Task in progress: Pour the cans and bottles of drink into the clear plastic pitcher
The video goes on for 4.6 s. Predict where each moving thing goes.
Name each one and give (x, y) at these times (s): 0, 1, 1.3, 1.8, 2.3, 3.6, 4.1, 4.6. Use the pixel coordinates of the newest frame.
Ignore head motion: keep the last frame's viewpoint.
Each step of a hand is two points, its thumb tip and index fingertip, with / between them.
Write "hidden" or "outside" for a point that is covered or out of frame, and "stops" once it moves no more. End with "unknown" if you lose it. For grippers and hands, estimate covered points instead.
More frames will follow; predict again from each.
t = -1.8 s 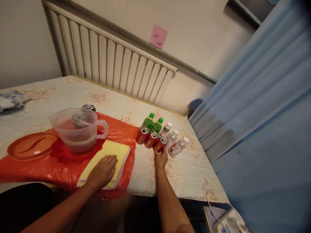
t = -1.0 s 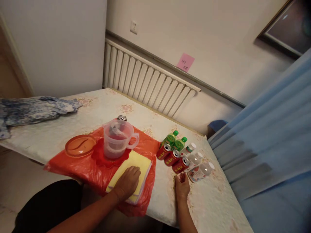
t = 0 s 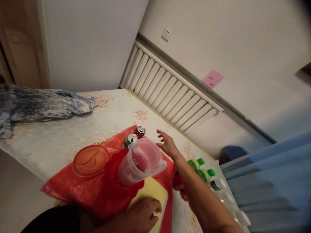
clear plastic pitcher: (140, 162) (140, 162) (140, 162) (140, 162) (140, 162) (183, 178) (174, 181) (172, 178)
dark red can with black rim: (139, 133) (167, 144) (180, 181) (163, 211) (158, 221) (143, 165) hidden hidden
left hand: (154, 218)/(160, 214) (157, 214)/(162, 204) (161, 215)/(161, 187) (156, 232)/(164, 200) outside/(158, 212) (141, 178)/(141, 159) unknown
right hand: (156, 143)/(156, 131) (170, 148)/(168, 136) (187, 188)/(182, 170) (170, 226)/(164, 195) (165, 164)/(158, 167) (207, 159)/(213, 172) (190, 162)/(204, 172) (184, 160)/(197, 168)

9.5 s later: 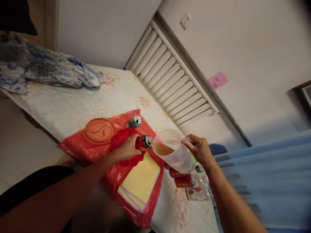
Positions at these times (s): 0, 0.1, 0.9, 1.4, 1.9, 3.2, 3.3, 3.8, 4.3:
clear plastic pitcher: (173, 151) (172, 151) (168, 145) (149, 135) hidden (148, 138) stops
dark red can with black rim: (144, 143) (144, 143) (142, 136) (131, 125) (121, 129) (164, 213) (168, 212) (181, 209) (190, 199)
left hand: (141, 151)/(142, 140) (141, 151)/(142, 140) (139, 144)/(138, 130) (132, 133)/(126, 120) (125, 136)/(116, 123) (162, 231)/(165, 200) (160, 228)/(164, 197) (150, 179)/(151, 172) (149, 177)/(149, 170)
right hand: (181, 140)/(189, 147) (182, 141)/(188, 147) (195, 138)/(194, 150) (173, 136)/(172, 146) unknown

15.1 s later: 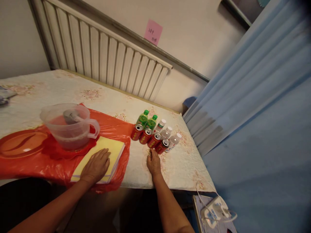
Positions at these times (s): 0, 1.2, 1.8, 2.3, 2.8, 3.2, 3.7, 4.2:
green can: (70, 117) (70, 117) (70, 117) (70, 117) (67, 120) (114, 117) (114, 154) (105, 159)
left hand: (108, 159)/(111, 153) (107, 160)/(110, 154) (107, 158)/(109, 158) (109, 159)/(110, 159) (113, 161)/(113, 160) (105, 157)/(111, 149) (103, 168)/(108, 148) (93, 171)/(100, 154)
right hand: (150, 156)/(150, 149) (149, 157)/(148, 150) (137, 154)/(135, 152) (81, 115)/(81, 109) (63, 116)/(67, 117) (106, 119)/(111, 110) (111, 159)/(113, 142) (98, 131)/(104, 126)

